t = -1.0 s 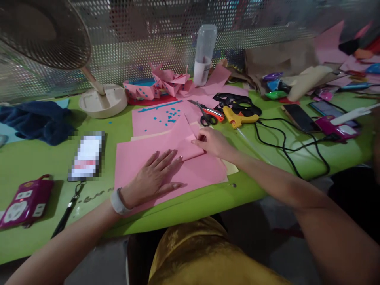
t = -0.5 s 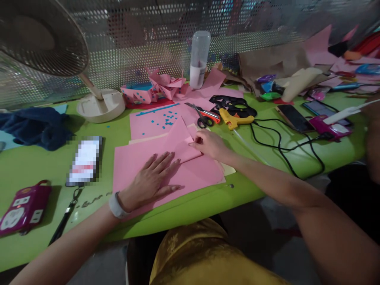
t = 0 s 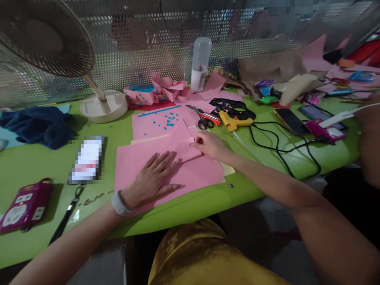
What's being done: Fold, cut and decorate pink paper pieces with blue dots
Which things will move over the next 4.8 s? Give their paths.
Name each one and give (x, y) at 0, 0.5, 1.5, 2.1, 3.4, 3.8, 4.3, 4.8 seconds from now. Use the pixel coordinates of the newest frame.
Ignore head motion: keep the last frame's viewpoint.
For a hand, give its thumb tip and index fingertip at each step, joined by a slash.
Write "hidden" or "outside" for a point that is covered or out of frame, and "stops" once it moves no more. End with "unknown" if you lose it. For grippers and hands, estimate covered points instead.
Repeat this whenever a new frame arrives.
right hand: (191, 144)/(197, 145) (191, 143)/(197, 144) (189, 191)/(184, 157) (195, 172)/(190, 156) (196, 158)/(207, 156) (185, 165)/(199, 162) (186, 165)/(199, 161) (207, 121)/(205, 115)

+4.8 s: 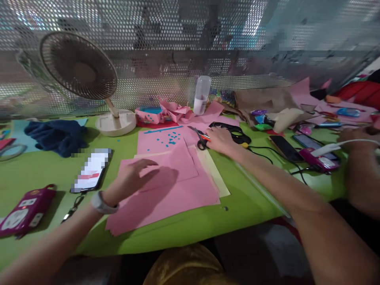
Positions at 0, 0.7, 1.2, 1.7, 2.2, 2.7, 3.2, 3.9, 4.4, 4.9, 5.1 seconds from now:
orange and black utility knife: (202, 135) (204, 137) (210, 131) (218, 157) (208, 161) (210, 166) (212, 173) (212, 177) (207, 174) (209, 170) (206, 171)
left hand: (158, 172)/(158, 167) (176, 195)/(181, 180) (175, 197)/(180, 180) (176, 199)/(180, 177) stops
right hand: (206, 143)/(205, 137) (203, 141)/(203, 135) (210, 134)/(212, 132) (220, 156)/(217, 158) (211, 161)/(217, 164) (217, 161)/(217, 165) (212, 178)/(215, 169) (214, 181)/(218, 175) (213, 178)/(217, 173) (215, 173)/(210, 164) (212, 174)/(207, 164)

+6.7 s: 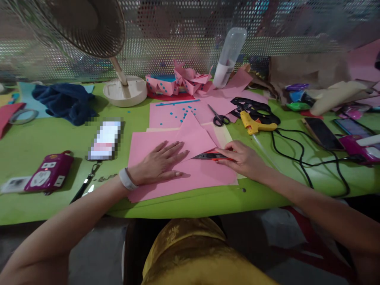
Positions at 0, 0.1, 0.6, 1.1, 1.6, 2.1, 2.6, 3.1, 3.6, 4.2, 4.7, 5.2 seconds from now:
orange and black utility knife: (214, 156) (214, 157) (212, 159) (210, 163) (203, 163) (195, 165) (190, 167) (185, 168) (183, 170) (212, 163) (239, 144) (242, 143)
right hand: (221, 163)/(216, 152) (220, 163)/(214, 153) (219, 165)/(214, 153) (216, 167)/(211, 159) (209, 168)/(205, 161) (202, 170)/(198, 163) (197, 171)/(194, 164) (194, 173)/(191, 165) (193, 175)/(189, 167) (224, 169)/(219, 159) (241, 148)/(243, 143) (198, 146)/(195, 130)

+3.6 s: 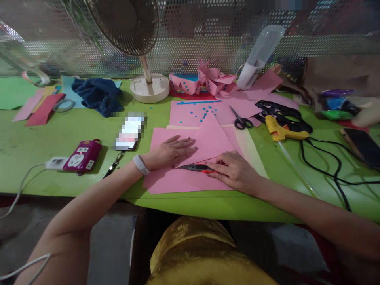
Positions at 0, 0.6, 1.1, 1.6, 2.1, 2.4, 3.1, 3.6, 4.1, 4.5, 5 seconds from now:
orange and black utility knife: (203, 169) (234, 165) (264, 148) (267, 149) (271, 150) stops
pink paper offcut strip: hidden hidden hidden (215, 140) (201, 140) (267, 108) (244, 102) (247, 101) (247, 100) stops
left hand: (185, 158)/(198, 149) (188, 162)/(179, 143) (188, 158)/(184, 141) (186, 154)/(186, 145) (186, 151)/(186, 129) (185, 150)/(185, 127) (183, 151)/(186, 137) stops
right hand: (210, 175)/(207, 166) (245, 172)/(240, 161) (265, 153)/(267, 148) (216, 146)/(215, 130) (220, 134)/(221, 132) (267, 106)/(262, 99) (254, 104)/(250, 108) (257, 97)/(254, 100) unknown

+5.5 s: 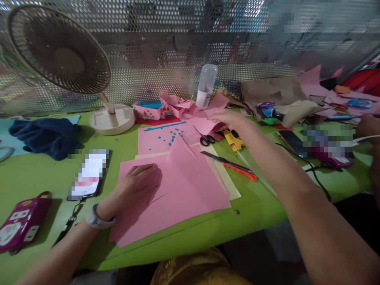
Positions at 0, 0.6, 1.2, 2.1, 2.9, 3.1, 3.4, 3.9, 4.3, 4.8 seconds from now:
pink triangular paper sheet: (176, 167) (176, 167) (176, 167) (178, 171) (182, 188) (184, 189) (185, 192) (190, 191) (191, 190) (176, 175)
left hand: (154, 183)/(159, 168) (154, 183)/(159, 168) (156, 183)/(159, 168) (159, 187)/(163, 172) (162, 201)/(173, 181) (161, 201)/(177, 189) (165, 198)/(178, 191) (168, 195)/(180, 191) (172, 193)/(179, 190) (160, 183)/(169, 174)
right hand: (208, 121)/(209, 120) (208, 114)/(205, 110) (205, 113)/(204, 115) (190, 144)/(189, 141) (184, 159)/(179, 149) (180, 160)/(176, 154) (178, 162)/(172, 158) (181, 162)/(176, 159) (188, 174)/(183, 163) (182, 176)/(175, 168)

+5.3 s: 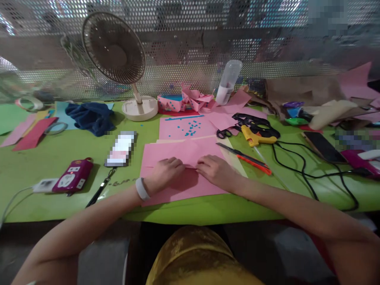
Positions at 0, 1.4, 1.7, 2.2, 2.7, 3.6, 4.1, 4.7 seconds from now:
pink triangular paper sheet: (189, 156) (188, 158) (189, 158) (178, 157) (185, 159) (186, 158) stops
left hand: (182, 169)/(183, 169) (161, 167)/(158, 168) (158, 167)/(152, 168) (154, 168)/(146, 170) (177, 165)/(175, 164) (178, 162)/(170, 165) (195, 191)/(192, 159) (194, 190)/(191, 160)
right hand: (199, 169)/(195, 169) (211, 165)/(214, 166) (221, 164)/(223, 166) (196, 164)/(199, 165) (197, 163)/(199, 165) (194, 163)/(198, 164) stops

